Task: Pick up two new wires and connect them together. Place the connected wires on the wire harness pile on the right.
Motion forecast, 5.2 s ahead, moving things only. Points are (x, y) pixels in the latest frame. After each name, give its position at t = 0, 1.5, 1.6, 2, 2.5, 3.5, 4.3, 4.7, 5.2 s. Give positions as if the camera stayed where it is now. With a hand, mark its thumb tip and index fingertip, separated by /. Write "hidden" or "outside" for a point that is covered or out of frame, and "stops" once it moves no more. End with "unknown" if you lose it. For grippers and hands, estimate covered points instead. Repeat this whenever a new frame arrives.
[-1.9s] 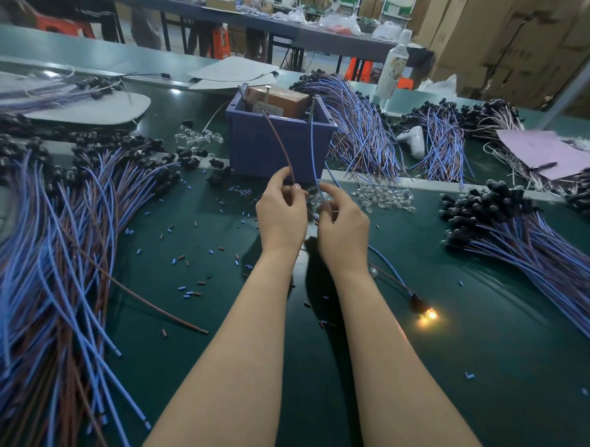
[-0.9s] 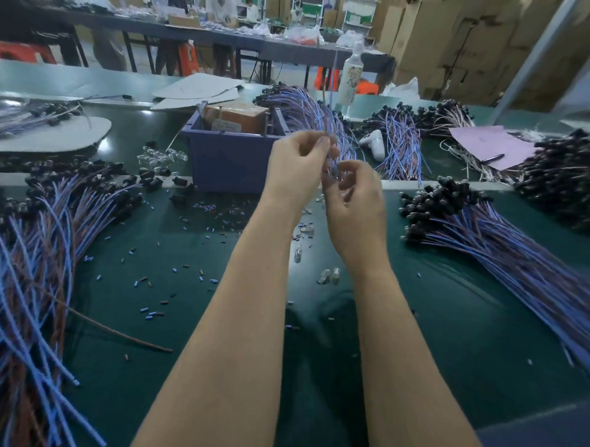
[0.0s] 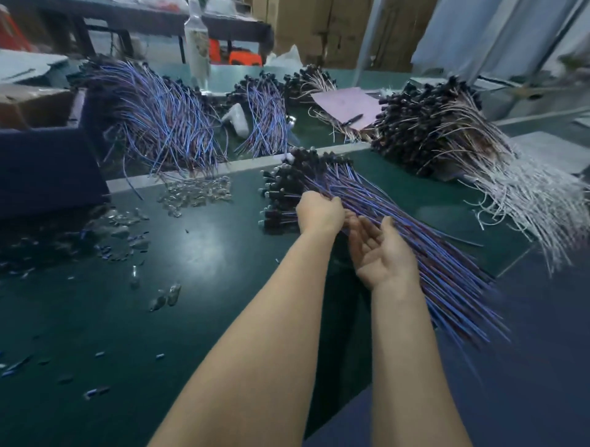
blue and brown wire pair with bulb socket: hidden hidden hidden hidden outside outside (147, 190) (127, 216) (165, 194)
left hand: (335, 199)/(335, 213) outside outside outside outside outside (135, 193)/(148, 216) (100, 223)/(113, 225) (85, 229)/(96, 227)

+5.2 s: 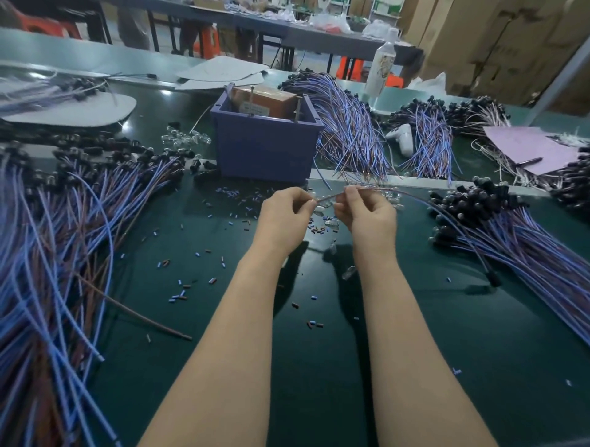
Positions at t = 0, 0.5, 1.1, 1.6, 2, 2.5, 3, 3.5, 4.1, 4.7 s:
blue and brown wire pair with bulb socket: (378, 189) (408, 197) (366, 208) (318, 198) (316, 207) (308, 207) (307, 209) (306, 210) (306, 210) (446, 164)
left hand: (311, 199)/(314, 200) (265, 189)/(272, 188) (296, 176)/(306, 178) (307, 185)/(312, 185) (277, 177)/(284, 181) (284, 180)/(290, 183) (288, 181)/(293, 186) (290, 181)/(297, 185) (291, 183)/(298, 185) (494, 97)/(496, 105)
right hand: (351, 187)/(346, 191) (393, 188)/(390, 192) (324, 188)/(315, 203) (322, 191)/(313, 194) (343, 191)/(343, 179) (317, 203)/(308, 182) (316, 206)/(306, 187) (313, 206)/(300, 189) (313, 207)/(300, 188) (423, 161)/(419, 177)

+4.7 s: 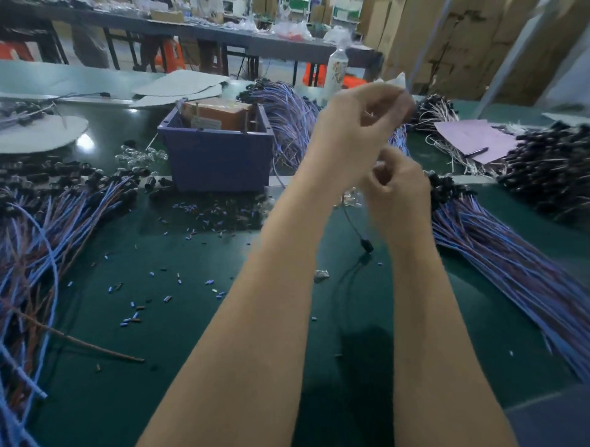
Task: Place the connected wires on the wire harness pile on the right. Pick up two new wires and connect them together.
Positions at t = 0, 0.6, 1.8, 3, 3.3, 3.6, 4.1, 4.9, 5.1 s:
blue and brown wire pair with bulb socket: (376, 164) (497, 226) hidden hidden hidden hidden hidden hidden hidden
blue and brown wire pair with bulb socket: hidden hidden hidden (285, 174) (281, 197) (298, 191) (320, 192) (340, 195) (311, 193)
left hand: (404, 101)/(409, 107) (465, 200)/(482, 211) (70, 175)/(67, 162) (275, 180)/(281, 189) (270, 199)/(274, 205) (255, 203)/(260, 204) (244, 202)/(249, 206) (215, 200)/(226, 192) (273, 193)/(278, 195)
right hand: (358, 162)/(356, 178) (520, 236)/(506, 239) (123, 221)/(116, 213) (331, 150)/(330, 151) (312, 182)/(303, 190) (299, 190)/(296, 192) (319, 187)/(315, 191) (328, 189)/(325, 192) (293, 185)/(291, 187)

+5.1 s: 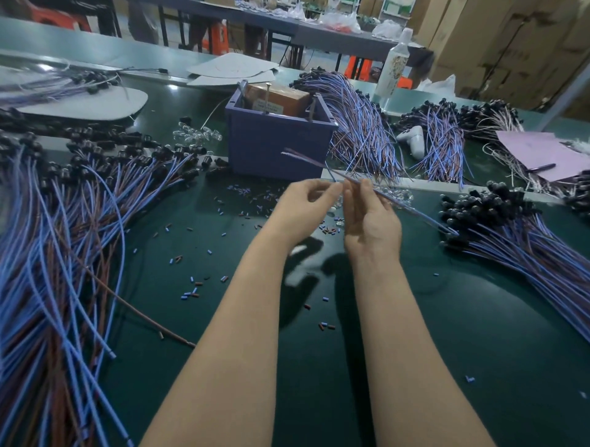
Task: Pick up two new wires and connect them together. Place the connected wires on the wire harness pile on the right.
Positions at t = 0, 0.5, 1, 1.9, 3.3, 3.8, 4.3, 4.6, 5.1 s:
blue and brown wire pair with bulb socket: (376, 191) (317, 188) (325, 195) (314, 216) (314, 205) (518, 155) outside (566, 279) hidden
left hand: (337, 187)/(341, 189) (288, 169)/(300, 171) (322, 181)/(329, 184) (285, 174)/(291, 174) (309, 168)/(312, 173) (415, 135)/(412, 190) (542, 223)/(564, 231) (516, 239)/(529, 256) (362, 164)/(377, 167)
right hand: (357, 180)/(357, 182) (334, 169)/(317, 186) (326, 190)/(317, 191) (321, 196)/(322, 179) (316, 199)/(308, 183) (516, 145)/(491, 146) outside/(584, 272) (580, 285)/(569, 273) (391, 190)/(389, 180)

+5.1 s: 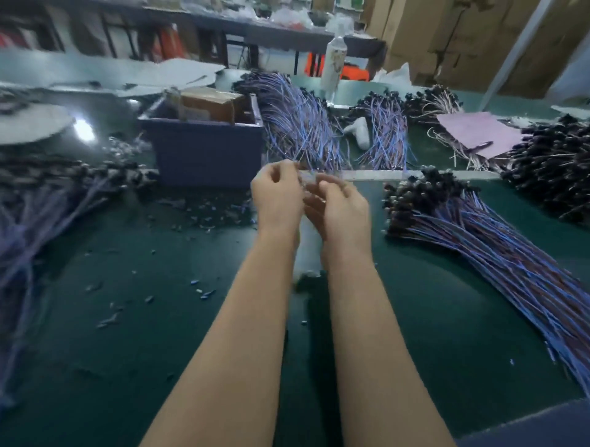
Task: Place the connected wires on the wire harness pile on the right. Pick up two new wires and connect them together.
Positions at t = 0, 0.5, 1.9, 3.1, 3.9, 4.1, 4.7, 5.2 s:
blue and brown wire pair with bulb socket: hidden hidden (112, 167) (322, 194) (351, 200) (343, 200) (255, 206) (257, 202)
left hand: (288, 165)/(302, 167) outside (94, 127)/(127, 167) (235, 202)/(241, 205) (205, 191)/(219, 191) (223, 203)/(227, 185) (192, 182)/(209, 183) (241, 185)/(250, 189)
right hand: (319, 189)/(313, 179) (62, 233)/(55, 251) (127, 120)/(118, 102) (306, 186)/(304, 192) (330, 191)/(328, 197) (308, 186)/(306, 192) (260, 170)/(250, 177) (250, 197)/(244, 196)

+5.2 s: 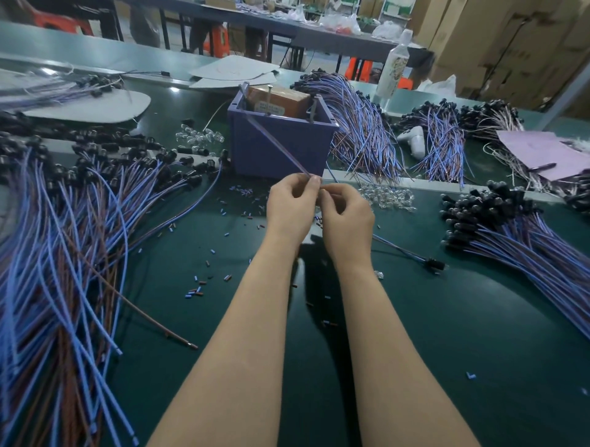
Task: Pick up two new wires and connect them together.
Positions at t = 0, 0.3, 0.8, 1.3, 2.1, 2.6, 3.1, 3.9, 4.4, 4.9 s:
blue and brown wire pair with bulb socket: (327, 196) (328, 205) (315, 215) (312, 213) (309, 213) (308, 214) (311, 214) (173, 185) (211, 198) (217, 209)
left hand: (314, 178)/(321, 183) (300, 174)/(310, 182) (293, 173)/(303, 176) (292, 175)/(305, 179) (291, 176)/(302, 179) (293, 176)/(305, 180) (293, 174)/(306, 178) (173, 144)/(140, 155) (319, 200)/(324, 194) (323, 194)/(332, 198)
right hand: (323, 191)/(316, 190) (350, 188)/(346, 186) (326, 198)/(320, 179) (319, 203)/(311, 190) (318, 203)/(308, 189) (315, 203)/(305, 188) (325, 201)/(318, 186) (302, 223)/(293, 217) (323, 205)/(319, 199) (330, 190)/(324, 189)

